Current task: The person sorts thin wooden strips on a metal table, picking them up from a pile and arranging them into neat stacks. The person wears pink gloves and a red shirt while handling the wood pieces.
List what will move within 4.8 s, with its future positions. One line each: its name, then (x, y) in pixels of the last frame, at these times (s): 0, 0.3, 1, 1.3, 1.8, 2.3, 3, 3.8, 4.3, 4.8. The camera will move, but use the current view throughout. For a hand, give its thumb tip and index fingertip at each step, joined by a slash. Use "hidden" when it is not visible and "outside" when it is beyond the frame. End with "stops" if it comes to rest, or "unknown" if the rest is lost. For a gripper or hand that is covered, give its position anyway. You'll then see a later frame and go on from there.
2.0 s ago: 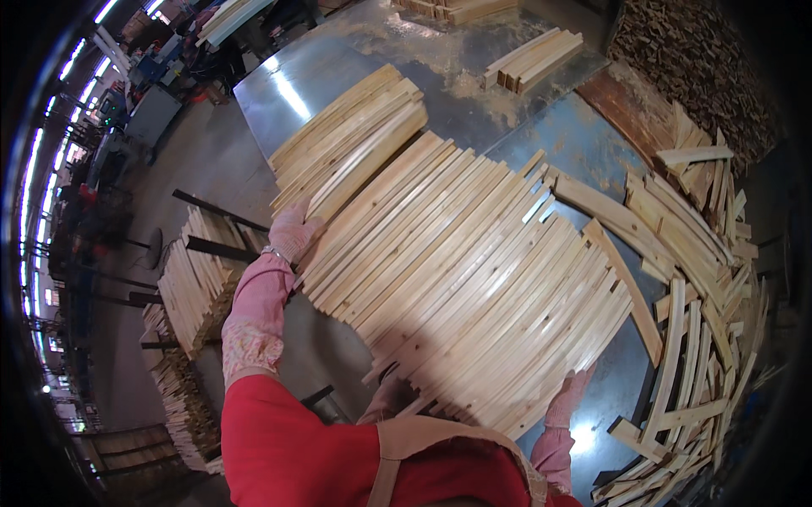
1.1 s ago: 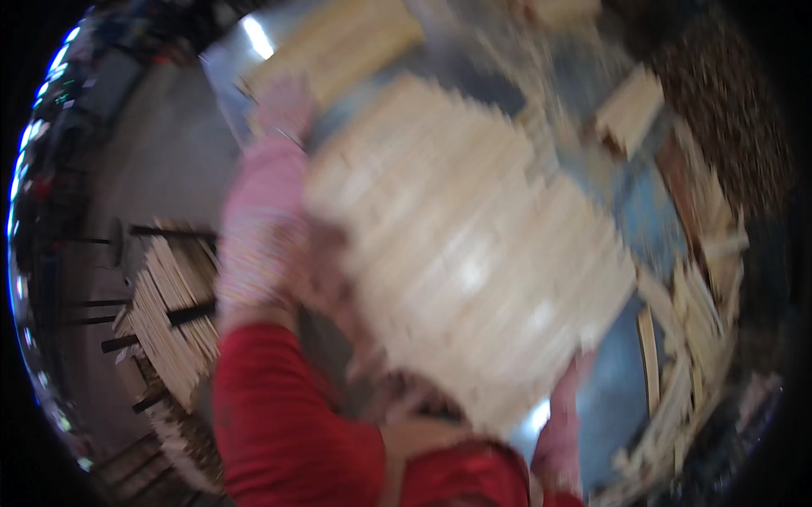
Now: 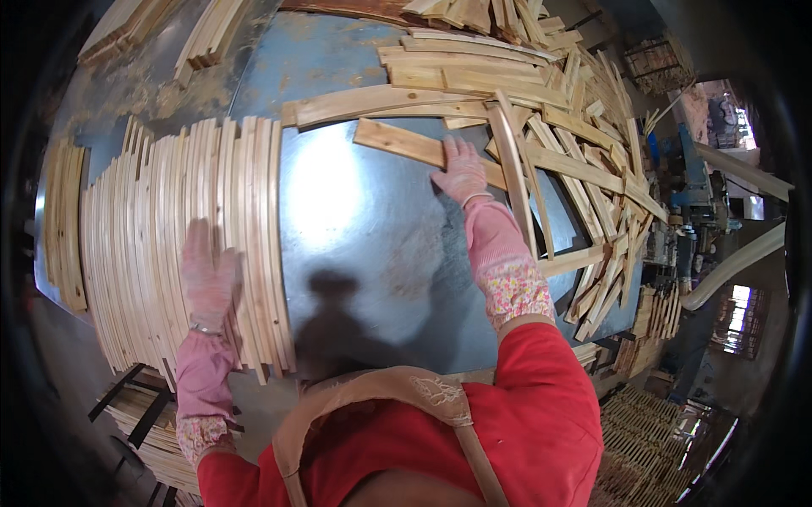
curved wooden strip: (429, 150) (432, 188) (507, 153) (397, 233) (329, 247) (294, 256) hidden hidden hidden hidden
curved wooden strip: (381, 100) (391, 101) (335, 149) (374, 235) (321, 238) (286, 247) hidden hidden hidden hidden
curved wooden strip: (514, 184) (514, 184) (514, 184) (514, 184) (514, 184) (483, 185) (331, 219) (302, 229) hidden hidden
curved wooden strip: hidden (507, 172) (507, 172) (507, 172) (507, 172) (507, 172) (487, 160) (316, 232) hidden hidden
left hand: (228, 250)/(202, 220) (326, 144)/(322, 104) (330, 205)/(307, 199) (395, 303)/(390, 294) (348, 339)/(315, 316) (321, 333)/(298, 304) (357, 301)/(334, 302) (328, 315)/(294, 297) (320, 332)/(291, 311) (311, 330)/(287, 320)
right hand: (427, 173)/(443, 140) (434, 206)/(449, 179) (495, 169)/(486, 165) (411, 213)/(394, 205) (329, 254)/(341, 224) (495, 265)/(520, 246) (481, 193)/(498, 161) (340, 298)/(340, 282) (407, 79)/(421, 53) (401, 50)/(418, 39)

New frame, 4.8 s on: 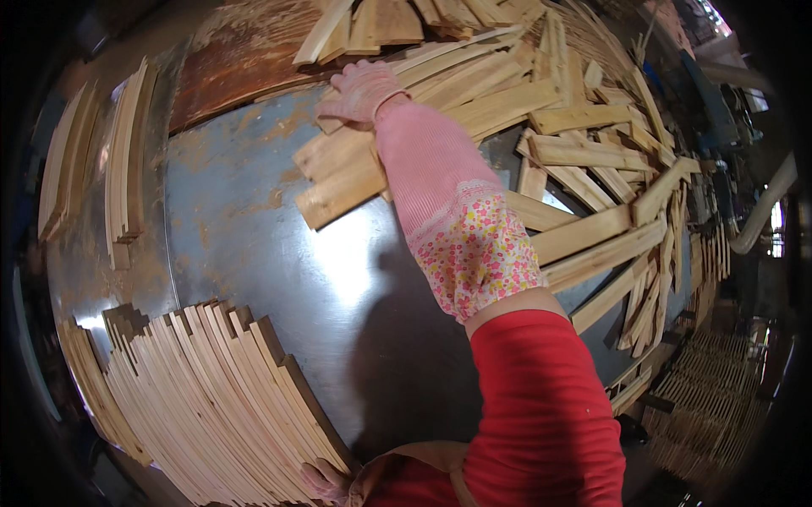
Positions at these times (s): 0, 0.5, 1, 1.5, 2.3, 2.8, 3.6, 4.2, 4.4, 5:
bunch of wooden strips: (431, 76) (504, 220) (516, 251) (523, 285) stops
curved wooden strip: hidden (477, 175) (479, 220) (429, 371) (327, 416) (327, 416) hidden hidden hidden hidden
curved wooden strip: hidden hidden hidden (492, 293) (446, 383) (347, 402) (347, 411) (347, 411) hidden hidden
yellowish curved wooden strip: hidden hidden hidden hidden hidden (526, 281) (551, 309) (547, 273) (463, 392) (241, 420)
curved wooden strip: hidden hidden hidden (604, 261) (604, 261) (604, 261) (604, 261) (604, 261) (604, 261) (571, 236)
left hand: (341, 460)/(316, 457) (341, 450)/(305, 443) (338, 449)/(304, 439) (427, 396)/(423, 383) (434, 419)/(430, 401) (377, 433)/(353, 421) (440, 442)/(418, 417) (369, 441)/(338, 436) (402, 439)/(382, 436) (272, 455)/(255, 451)
right hand: (321, 113)/(340, 82) (450, 318)/(461, 286) (473, 304)/(485, 262) (487, 381)/(503, 340) (502, 363)/(525, 332) (526, 339)/(541, 310) (540, 378)/(558, 350) (545, 344)/(559, 314) (548, 378)/(549, 355) (576, 285)/(588, 248)

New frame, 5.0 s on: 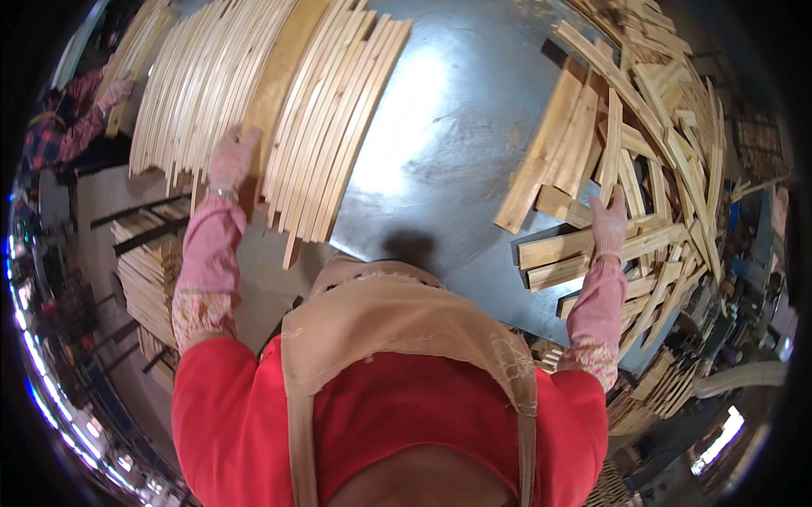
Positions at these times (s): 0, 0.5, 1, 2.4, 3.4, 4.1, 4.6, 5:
yellowish curved wooden strip: (273, 82) (242, 104) stops
curved wooden strip: (612, 146) (366, 148) (372, 148) hidden hidden hidden hidden hidden
curved wooden strip: (615, 86) (615, 86) (539, 81) (483, 127) (502, 121) (503, 128) (523, 119) (506, 112)
curved wooden strip: hidden hidden hidden (588, 126) (516, 126) (492, 138) (509, 129) (493, 128)
curved wooden strip: hidden hidden hidden (685, 196) (685, 196) (616, 139) (635, 127) (608, 108)
curved wooden strip: hidden hidden hidden (623, 110) (623, 110) (623, 110) (547, 124) (488, 140)
pair of wooden strips: hidden hidden hidden hidden hidden hidden (683, 138) (667, 109)
left hand: (260, 129)/(243, 130) (281, 146)/(271, 131) (318, 259)/(312, 249) (465, 180)/(461, 178) (461, 140)/(486, 161) (466, 149)/(494, 173) (483, 142)/(513, 162) (475, 153)/(486, 163)
right hand: (593, 197)/(615, 185) (368, 200)/(377, 179) (519, 78)/(524, 52) (553, 155)/(588, 153) (532, 160)/(533, 154) (572, 157)/(587, 141) (550, 197)/(554, 202) (666, 148)/(683, 130)

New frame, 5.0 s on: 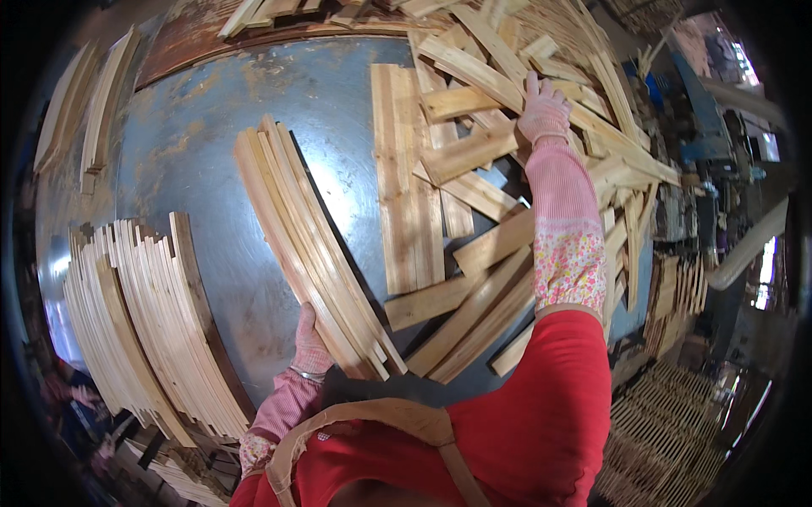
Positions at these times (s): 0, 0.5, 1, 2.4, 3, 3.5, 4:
curved wooden strip: (292, 260) (236, 285) (215, 317) hidden hidden hidden hidden
pair of wooden strips: (495, 70) (448, 39) (308, 224) (319, 322) (250, 328) hidden hidden
curved wooden strip: (488, 323) (488, 323) (488, 323) (488, 323) (513, 306) (292, 303) (250, 334)
curved wooden strip: hidden hidden hidden (486, 314) (486, 314) (487, 302) (356, 352)
left hand: (303, 303)/(330, 289) (280, 355)/(257, 338) (277, 393)/(235, 375) (290, 394)/(279, 378) (334, 381)/(330, 367) (289, 337)/(267, 326) (356, 368)/(365, 355)
right hand: (526, 112)/(534, 73) (472, 90)/(484, 80) (374, 263)/(382, 220) (310, 296)/(335, 275) (516, 296)/(526, 295) (477, 290)/(481, 284) (439, 282)/(480, 267)

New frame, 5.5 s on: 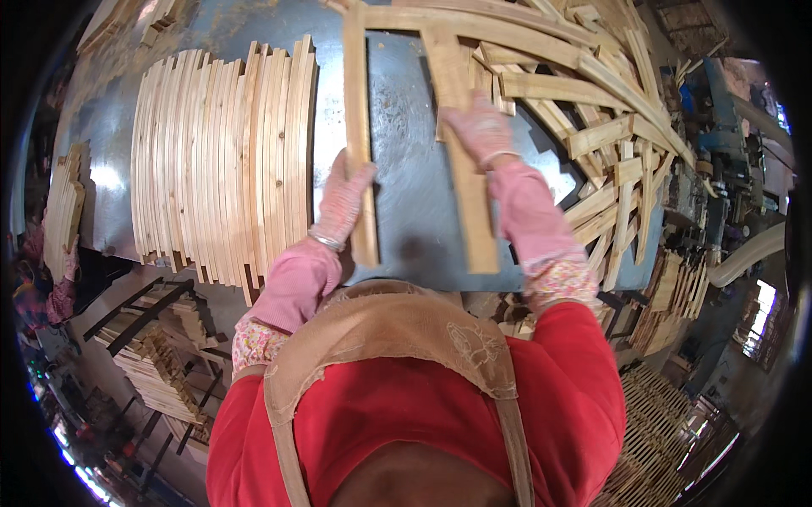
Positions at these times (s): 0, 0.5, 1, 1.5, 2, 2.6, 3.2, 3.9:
curved wooden strip: (359, 133) (290, 126) (290, 126) (290, 126) hidden hidden hidden hidden
yellowish curved wooden strip: (462, 146) (314, 119) (170, 194) (160, 187) stops
curved wooden strip: hidden (346, 166) (346, 166) (349, 155) (319, 148) (307, 127) hidden hidden
curved wooden strip: (469, 25) (469, 25) outside (420, 47) (326, 138) (318, 130) hidden hidden
curved wooden strip: hidden outside outside outside outside (350, 13) (312, 150) (309, 140)
curved wooden strip: hidden hidden hidden outside outside outside outside (392, 100)
left hand: (380, 168)/(353, 156) (361, 170)/(356, 120) (170, 230)/(153, 223) (372, 240)/(373, 218) (344, 232)/(333, 230) (333, 214)/(329, 217) (331, 224)/(328, 202) (392, 130)/(397, 128)
right hand: (438, 115)/(466, 98) (362, 151)/(360, 122) (375, 11)/(384, 21) (415, 79)/(427, 64) (349, 92)/(353, 89) (373, 40)/(376, 42) (488, 14)/outside (537, 36)/(532, 16)

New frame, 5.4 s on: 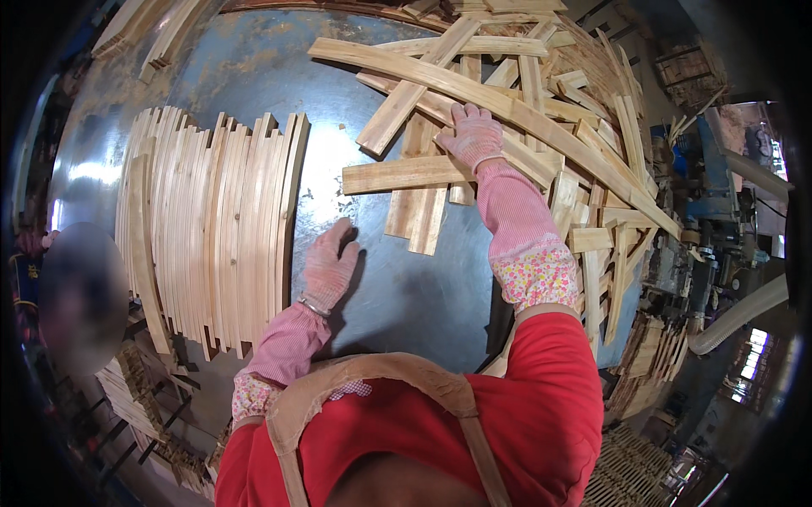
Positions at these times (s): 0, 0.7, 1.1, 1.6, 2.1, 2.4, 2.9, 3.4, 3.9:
curved wooden strip: (457, 124) (334, 235) (317, 243) (282, 282) (196, 282) (209, 229) (209, 200) (223, 206) (204, 207)
curved wooden strip: (438, 76) (434, 100) (416, 101) (364, 128) (324, 107) (219, 225) (218, 198) (230, 206) (215, 205)
curved wooden strip: hidden (263, 75) (263, 75) (263, 75) (263, 75) (263, 75) (220, 168) (243, 196) (228, 201)
curved wooden strip: (416, 84) (416, 84) (416, 84) (416, 84) (416, 84) (416, 84) (416, 84) (296, 153) (230, 193)
left hand: (355, 246)/(346, 224) (344, 250)/(343, 247) (328, 260)/(327, 255) (296, 296)/(278, 271) (212, 302)/(216, 299) (200, 236)/(238, 233) (195, 205)/(233, 194) (208, 211)/(246, 212) (195, 204)/(236, 200)
right hand: (444, 140)/(459, 108) (459, 123)/(467, 94) (437, 107)/(425, 119) (387, 154)/(401, 117) (324, 131)/(345, 128) (224, 207)/(234, 187) (224, 242)/(239, 223) (268, 177)/(300, 140) (224, 197)/(245, 174)

